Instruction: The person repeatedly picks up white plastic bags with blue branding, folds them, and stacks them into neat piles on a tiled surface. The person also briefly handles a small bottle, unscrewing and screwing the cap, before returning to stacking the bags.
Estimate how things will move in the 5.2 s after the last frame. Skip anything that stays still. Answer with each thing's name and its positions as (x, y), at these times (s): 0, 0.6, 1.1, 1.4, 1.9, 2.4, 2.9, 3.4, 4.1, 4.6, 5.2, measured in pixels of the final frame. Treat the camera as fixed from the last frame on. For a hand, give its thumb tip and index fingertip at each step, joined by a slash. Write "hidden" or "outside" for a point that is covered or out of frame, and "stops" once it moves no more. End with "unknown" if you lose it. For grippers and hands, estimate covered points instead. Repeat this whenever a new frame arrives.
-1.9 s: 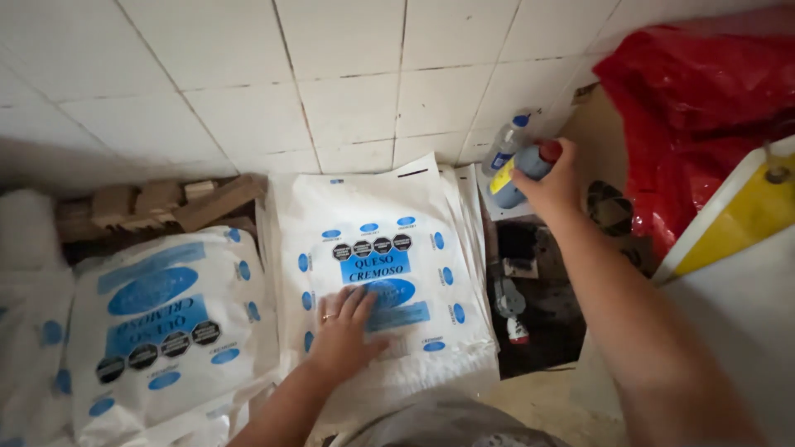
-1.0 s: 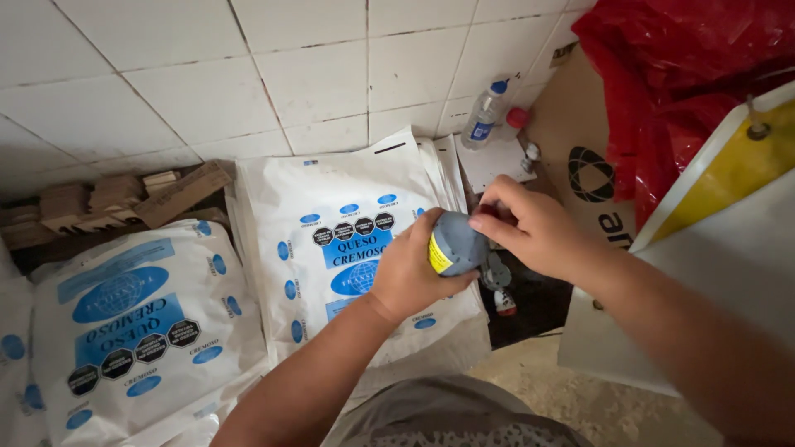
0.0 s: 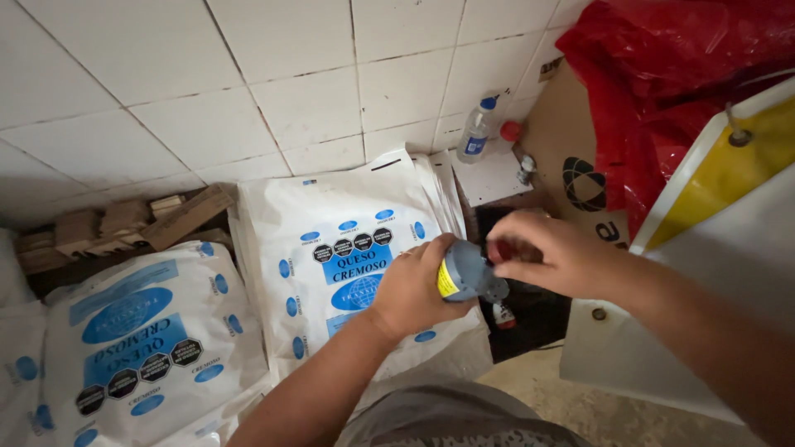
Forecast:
red bottle cap with applicator stick: (499, 251) (499, 253) (532, 230) (582, 213) (574, 229) (621, 211) (607, 221) (601, 222) (607, 228) (603, 226) (605, 234)
right hand: (498, 264)/(490, 246) (488, 260)/(487, 242) (536, 251)/(520, 231) (581, 235)/(568, 205) (580, 250)/(561, 220) (622, 235)/(604, 200) (614, 242)/(596, 206) (600, 243)/(587, 214) (608, 246)/(596, 215) (599, 244)/(590, 217) (600, 251)/(593, 223)

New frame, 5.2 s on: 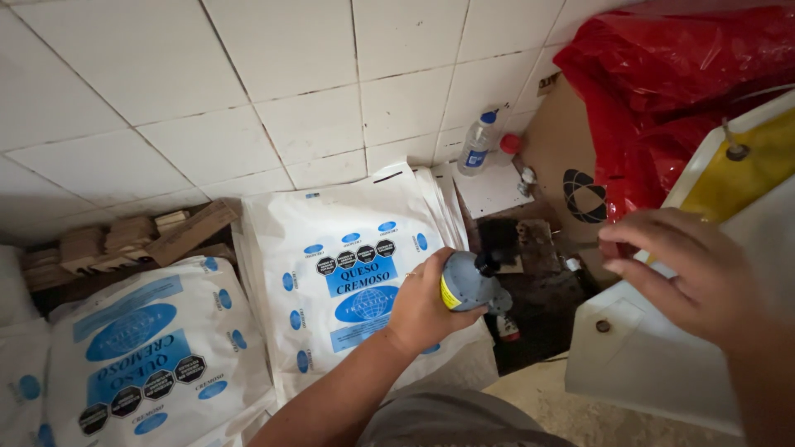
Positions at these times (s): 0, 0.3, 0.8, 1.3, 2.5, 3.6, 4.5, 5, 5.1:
grey ink bottle with yellow label: (463, 281) (459, 281) (418, 283) (412, 286) (425, 288) (444, 293) (461, 304) (468, 315) (466, 318)
red bottle cap with applicator stick: (615, 248) (624, 234) (563, 234) (543, 232) (548, 233) (557, 265) (498, 291) (512, 311) (506, 313)
left hand: (484, 312)/(456, 252) (479, 310)/(449, 253) (448, 310)/(400, 255) (442, 309)/(393, 258) (455, 314)/(408, 260) (465, 323)/(434, 265) (466, 330)/(453, 272) (463, 341)/(465, 285) (462, 346)/(463, 288)
right hand: (611, 265)/(603, 237) (620, 250)/(612, 225) (551, 239)/(558, 219) (538, 238)/(541, 219) (538, 239)/(540, 220) (558, 292)/(545, 254) (498, 308)/(492, 286) (505, 305)/(509, 327) (502, 333)/(511, 312)

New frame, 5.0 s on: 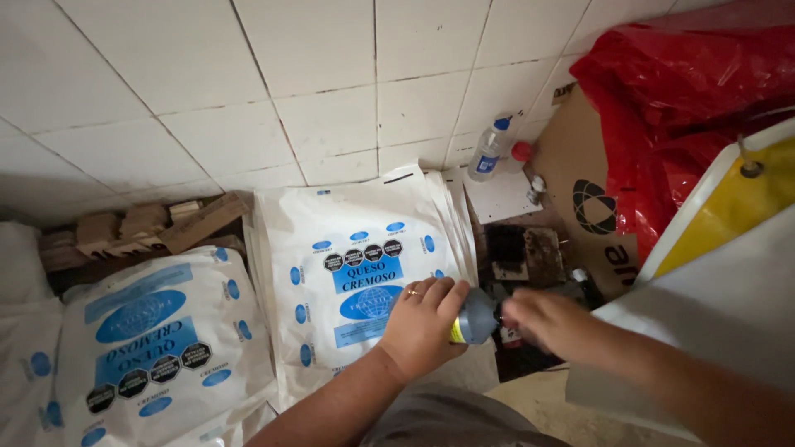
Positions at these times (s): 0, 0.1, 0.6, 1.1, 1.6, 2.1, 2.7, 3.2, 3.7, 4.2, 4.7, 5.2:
grey ink bottle with yellow label: (470, 317) (467, 319) (454, 299) (494, 202) (506, 178) stops
red bottle cap with applicator stick: (513, 314) (507, 316) (489, 284) (518, 179) (528, 148) stops
metal date stamp with red knob: (509, 338) (509, 338) (509, 338) (509, 338) (509, 338) (499, 307) (530, 237) (510, 240) (514, 242) (424, 291) (426, 290) (353, 338)
left hand: (463, 342)/(468, 286) (462, 346)/(465, 289) (468, 327)/(447, 268) (409, 337)/(407, 303) (408, 344)/(399, 304) (409, 347)/(400, 305) (409, 350)/(399, 305) (409, 350)/(398, 306) (408, 352)/(396, 307) (425, 367)/(429, 329) (399, 390)/(405, 354) (390, 401)/(402, 361)
right hand: (507, 309)/(510, 331) (502, 336)/(512, 316) (491, 301)/(481, 276) (487, 217)/(517, 181) (507, 180)/(564, 160) (502, 336)/(519, 317) (540, 251)/(559, 225) (524, 247)/(530, 218) (531, 243)/(541, 217) (454, 280)/(458, 267) (470, 280)/(478, 256) (415, 334)/(412, 304)

